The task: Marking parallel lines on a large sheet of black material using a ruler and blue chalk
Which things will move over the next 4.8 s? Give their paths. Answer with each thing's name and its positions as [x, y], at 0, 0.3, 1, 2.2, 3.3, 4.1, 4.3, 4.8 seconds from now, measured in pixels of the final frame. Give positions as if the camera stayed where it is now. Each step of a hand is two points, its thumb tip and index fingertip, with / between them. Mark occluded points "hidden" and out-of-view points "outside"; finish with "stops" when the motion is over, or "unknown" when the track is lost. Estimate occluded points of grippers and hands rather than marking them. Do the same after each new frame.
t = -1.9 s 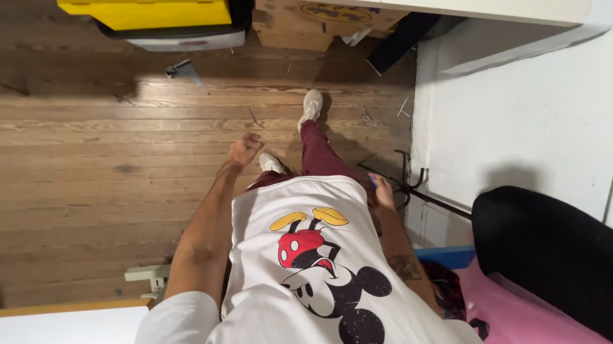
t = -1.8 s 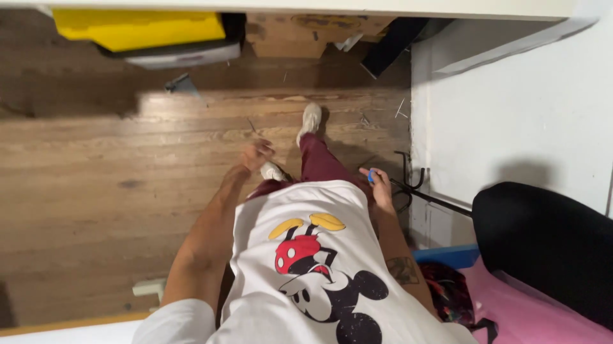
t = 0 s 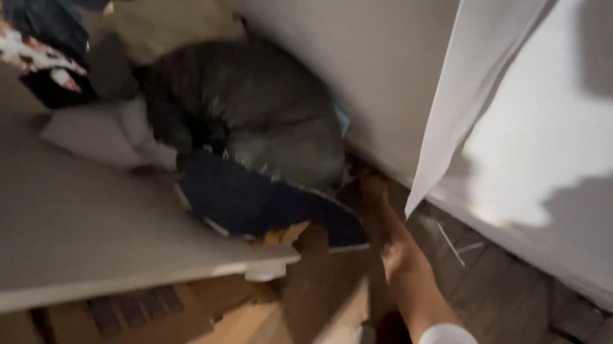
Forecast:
right hand: [360, 184]/[361, 172] [388, 216]/[389, 224] unknown

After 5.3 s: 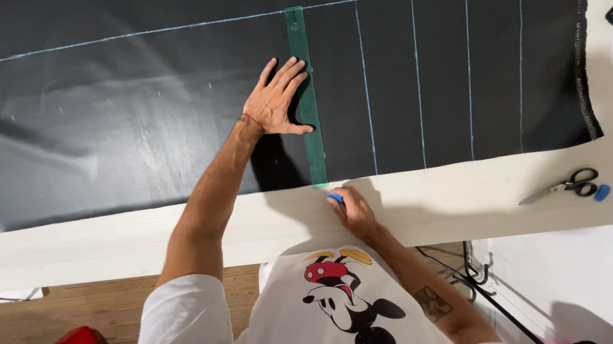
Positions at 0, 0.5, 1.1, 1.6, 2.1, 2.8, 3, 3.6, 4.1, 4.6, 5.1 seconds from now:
green transparent ruler: [306, 97] [306, 98] [306, 103] [306, 103] [306, 99] [264, 102] [245, 103] [255, 106] stops
blue tailor's chalk: [334, 197] [371, 128] [312, 12] [305, 2] [312, 94] [321, 205] [311, 211] [310, 207] [309, 207] [309, 206] [277, 87]
left hand: [314, 134]/[305, 71] [316, 132]/[307, 73] [313, 135]/[304, 73] [313, 136]/[304, 74] [313, 132]/[307, 73] [274, 134]/[259, 75] [256, 135]/[242, 74] [263, 138]/[254, 76] [263, 139]/[254, 76] [261, 141]/[252, 74] [260, 143]/[250, 75]
right hand: [329, 201]/[332, 193] [372, 130]/[373, 122] [312, 10]/[312, 3] [302, 4]/[304, 0] [322, 121]/[320, 106] [314, 210]/[315, 201] [309, 213]/[310, 210] [309, 208]/[309, 204] [309, 208]/[309, 204] [307, 208]/[311, 208] [276, 87]/[281, 81]

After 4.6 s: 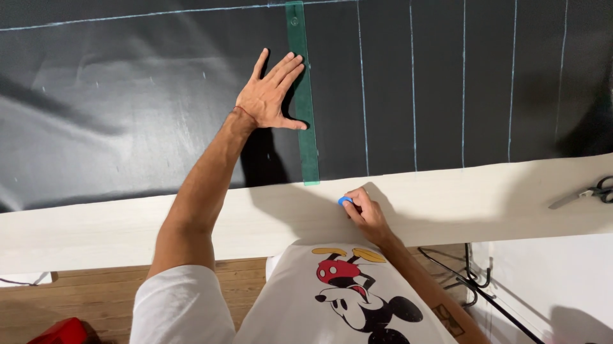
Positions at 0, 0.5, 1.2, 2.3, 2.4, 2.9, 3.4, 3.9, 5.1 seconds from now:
green transparent ruler: [303, 94] [301, 96] [299, 97] [263, 97] [246, 96] [249, 94] [249, 95] [248, 94] [248, 99]
blue tailor's chalk: [345, 201] [331, 77] outside [340, 193] [328, 205] [320, 209] [322, 206] [320, 203] [254, 3]
left hand: [307, 131]/[302, 63] [305, 133]/[300, 64] [305, 131]/[299, 64] [272, 131]/[263, 67] [255, 132]/[246, 67] [256, 128]/[251, 64] [255, 131]/[250, 66] stops
right hand: [344, 202]/[346, 202] [330, 77]/[335, 72] outside [341, 195]/[341, 189] [329, 206]/[329, 200] [320, 211]/[321, 206] [322, 207]/[323, 201] [320, 204]/[323, 204] outside

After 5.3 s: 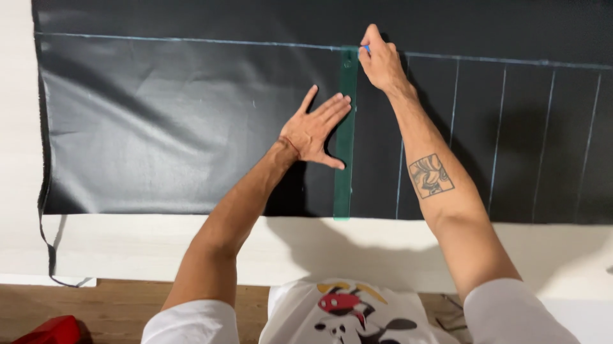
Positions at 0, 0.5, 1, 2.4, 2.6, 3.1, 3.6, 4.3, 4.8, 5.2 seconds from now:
green transparent ruler: [346, 133] [349, 131] [331, 135] [299, 129] stops
blue tailor's chalk: [365, 49] [357, 225] [351, 233] [325, 236] [325, 235] [326, 234] [321, 202] [318, 45] [314, 39] [311, 159]
left hand: [346, 169]/[350, 103] [349, 167]/[354, 102] [301, 167]/[301, 105] [301, 175]/[302, 113] [302, 175]/[302, 114] [303, 174]/[301, 112] [301, 174]/[300, 114] [299, 178]/[298, 114] stops
right hand: [364, 48]/[366, 45] [354, 228]/[353, 222] [353, 234]/[352, 227] [325, 236]/[326, 230] [326, 237]/[326, 230] [326, 236]/[327, 229] [322, 205]/[326, 198] [320, 45]/[322, 41] [314, 39]/[316, 33] [305, 163]/[309, 137]

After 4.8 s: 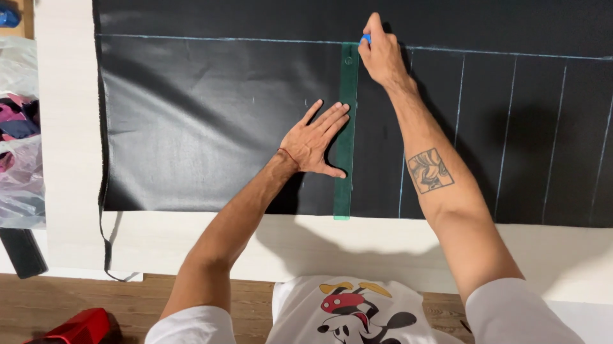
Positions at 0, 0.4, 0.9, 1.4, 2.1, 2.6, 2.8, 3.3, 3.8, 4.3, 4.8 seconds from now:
green transparent ruler: [346, 131] [346, 130] [350, 130] [290, 124] [295, 127] stops
blue tailor's chalk: [366, 39] [358, 161] [371, 214] [332, 235] [337, 229] [337, 229] [337, 229] [329, 124] [311, 39] [311, 82] [315, 224]
left hand: [347, 179]/[348, 114] [348, 180]/[350, 116] [352, 179]/[353, 114] [293, 174]/[290, 107] [298, 174]/[297, 112] stops
right hand: [366, 39]/[368, 33] [352, 164]/[356, 138] [372, 216]/[374, 208] [331, 239]/[332, 233] [337, 232]/[339, 226] [337, 232]/[339, 225] [336, 232]/[339, 227] [330, 124]/[336, 122] [312, 38]/[313, 31] [308, 82]/[310, 78] [312, 228]/[314, 218]

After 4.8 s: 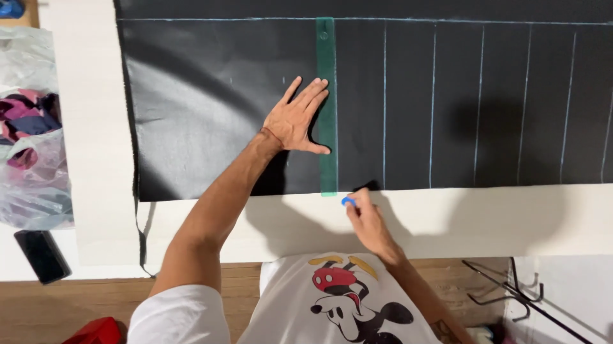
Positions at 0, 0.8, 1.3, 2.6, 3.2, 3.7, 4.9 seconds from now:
green transparent ruler: [328, 107] [274, 109] stops
blue tailor's chalk: [349, 203] [343, 215] [343, 216] [317, 102] [301, 32] [293, 33] [306, 193]
left hand: [332, 155]/[328, 91] [283, 156]/[275, 93] stops
right hand: [347, 206]/[347, 197] [343, 220]/[342, 212] [343, 219]/[343, 212] [318, 101]/[323, 98] [303, 30]/[304, 26] [294, 32]/[296, 28] [305, 195]/[306, 185]

